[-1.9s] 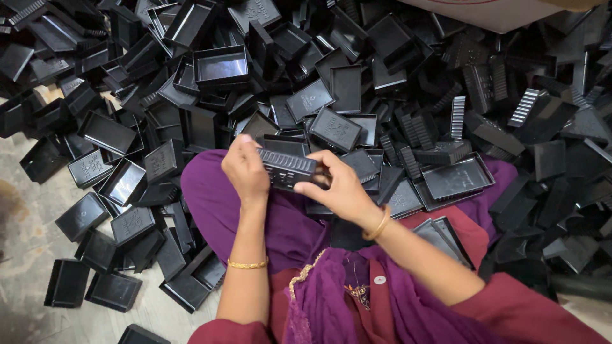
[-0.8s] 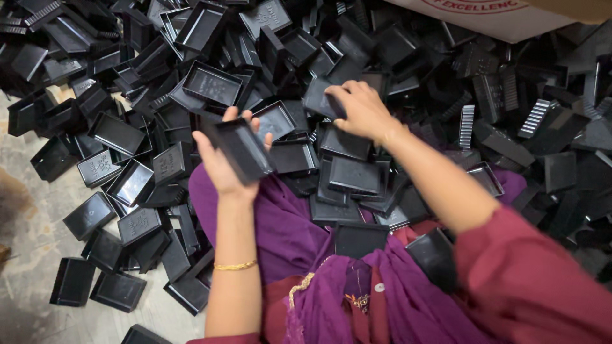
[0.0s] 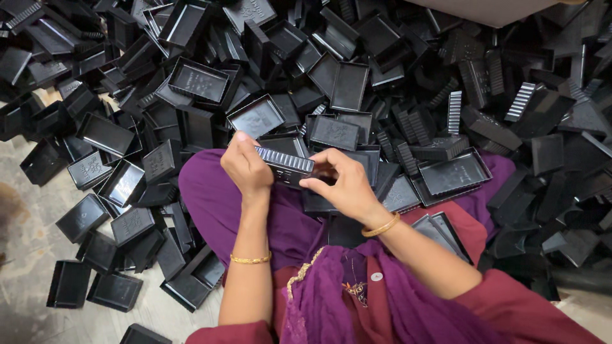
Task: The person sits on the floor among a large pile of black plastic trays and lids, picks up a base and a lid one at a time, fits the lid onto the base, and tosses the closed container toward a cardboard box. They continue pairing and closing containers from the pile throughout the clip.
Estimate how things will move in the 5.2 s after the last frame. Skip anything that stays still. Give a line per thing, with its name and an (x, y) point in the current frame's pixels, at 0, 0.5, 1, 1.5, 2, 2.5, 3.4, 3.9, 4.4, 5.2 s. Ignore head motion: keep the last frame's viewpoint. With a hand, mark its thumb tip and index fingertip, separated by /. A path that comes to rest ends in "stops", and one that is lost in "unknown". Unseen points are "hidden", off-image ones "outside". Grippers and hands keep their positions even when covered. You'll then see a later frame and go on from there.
black plastic tray: (256, 117) (263, 118) (260, 131) (302, 141) (309, 142) (309, 143) hidden hidden hidden hidden
black ribbed plastic lid: (325, 75) (325, 75) (330, 50) (320, 130) (318, 141) (318, 144) hidden hidden hidden hidden
black plastic tray: hidden hidden hidden (255, 131) (255, 131) (255, 131) (264, 132) (267, 136) (264, 185) (254, 211)
black ribbed plastic lid: hidden hidden hidden (353, 77) (353, 77) (353, 77) (353, 77) (345, 80) (281, 170) (258, 217)
left hand: (240, 134)/(256, 146) (294, 137)/(286, 135) (239, 129)/(235, 107) (278, 115)/(303, 103) (289, 121)/(309, 108) (290, 125)/(310, 112) (293, 149)/(283, 148) (248, 132)/(242, 110) (229, 160)/(255, 137) (208, 186)/(216, 200)
right hand: (306, 186)/(311, 167) outside (346, 63)/(341, 49) (317, 155)/(324, 109) (310, 168)/(327, 124) (311, 172)/(324, 132) (347, 27)/(346, 24) (350, 102)/(352, 88) (286, 186)/(283, 147) (275, 232)/(272, 205)

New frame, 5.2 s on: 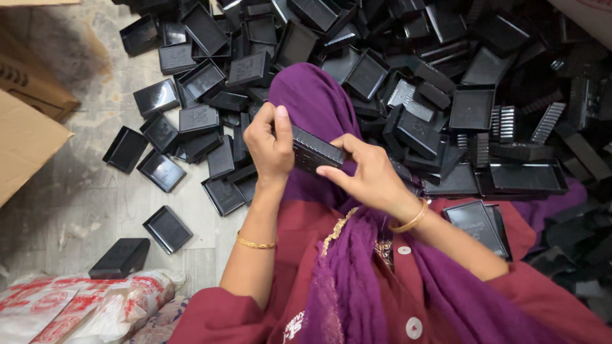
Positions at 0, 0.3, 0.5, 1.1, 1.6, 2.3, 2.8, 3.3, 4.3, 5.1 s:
black ribbed plastic lid: (312, 156) (492, 21) hidden hidden hidden hidden hidden hidden hidden hidden
black plastic tray: (240, 140) (240, 140) (248, 141) (282, 121) (306, 119) hidden hidden hidden hidden hidden
black ribbed plastic lid: hidden hidden hidden (335, 121) (319, 117) hidden hidden hidden hidden hidden
black plastic tray: (221, 158) (221, 158) (221, 158) (221, 158) (221, 158) (221, 158) (238, 147) (278, 111) (306, 106) (314, 112)
black ribbed plastic lid: hidden hidden hidden hidden hidden hidden (387, 126) (343, 131) (322, 105) (327, 111)
left hand: (284, 105)/(281, 125) (236, 104)/(237, 114) (252, 122)/(249, 126) (238, 91)/(271, 77) (281, 100)/(302, 75) (267, 128)/(265, 123) (231, 149)/(229, 130) (276, 118)/(263, 95) (295, 95)/(297, 69) (300, 101)/(307, 75)
right hand: (324, 173)/(329, 150) (492, 34)/(491, 35) (521, 59)/(510, 45) (336, 151)/(352, 100) (314, 151)/(328, 101) (407, 95)/(415, 90) (383, 137)/(387, 110) (337, 157)/(354, 128) (320, 141)/(334, 95) (328, 142)/(339, 97)

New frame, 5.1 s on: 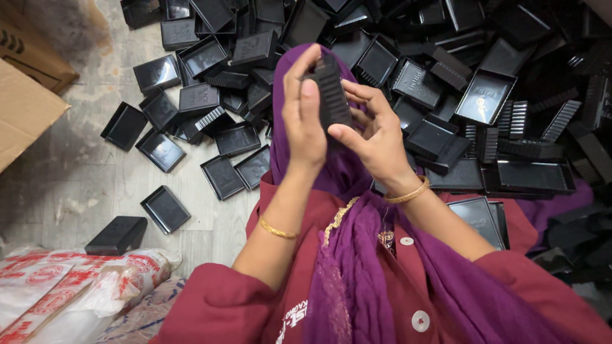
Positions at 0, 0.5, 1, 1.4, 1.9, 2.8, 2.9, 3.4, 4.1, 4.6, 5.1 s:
black plastic tray: (320, 96) (313, 114) (475, 22) hidden hidden hidden hidden hidden hidden hidden hidden
black ribbed plastic lid: (334, 96) (321, 113) (482, 22) hidden hidden hidden hidden hidden hidden hidden hidden
black plastic tray: (160, 110) (160, 110) (188, 136) (202, 148) (257, 123) (282, 122) (286, 122) (300, 111) (318, 122) outside hidden
black ribbed plastic lid: (418, 84) (418, 84) (418, 84) (418, 84) (433, 70) (344, 105) (337, 112) (303, 102) (306, 117) outside hidden
black ribbed plastic lid: hidden hidden hidden hidden hidden (396, 57) (396, 57) (396, 57) (396, 57) (396, 57) (384, 56)
left hand: (306, 83)/(315, 56) (299, 78)/(310, 76) (174, 104)/(176, 98) (218, 149)/(205, 141) (235, 111)/(239, 98) (238, 92)/(276, 75) (241, 92)/(278, 74) (271, 92)/(297, 67) (294, 95)/(299, 92) (312, 55)/(312, 61) (343, 73)/(340, 56)
right hand: (332, 129)/(346, 82) (326, 136)/(326, 106) (483, 21)/(484, 18) (380, 100)/(391, 70) (394, 113)/(404, 89) (365, 96)/(371, 69) (340, 112)/(359, 72) (303, 140)/(322, 76) (327, 128)/(317, 121) (515, 14)/(500, 11) (368, 81)/(372, 59)

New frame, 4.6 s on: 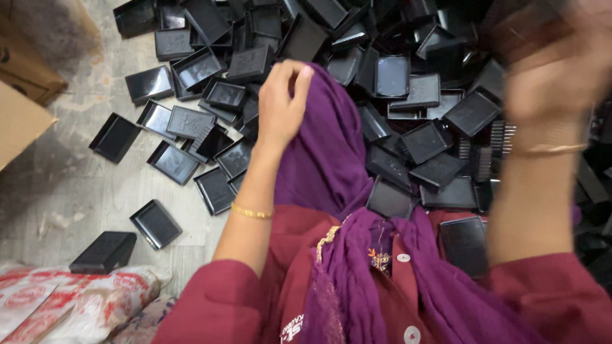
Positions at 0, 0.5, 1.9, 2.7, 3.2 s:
black plastic tray: (344, 65) (342, 68) (370, 127) hidden hidden
black ribbed plastic lid: (392, 75) (379, 71) (379, 126) hidden hidden
black plastic tray: hidden hidden (380, 63) (380, 63) (363, 73)
black ribbed plastic lid: hidden hidden (431, 97) (431, 97) (404, 120)
left hand: (308, 71)/(308, 77) (338, 86)/(336, 69) (358, 91)/(373, 82) (357, 81)/(350, 83) (351, 90)/(348, 65)
right hand: (508, 41)/(494, 37) (364, 95)/(367, 74) (377, 131)/(385, 107) (491, 50)/(498, 60) (403, 146)/(411, 119)

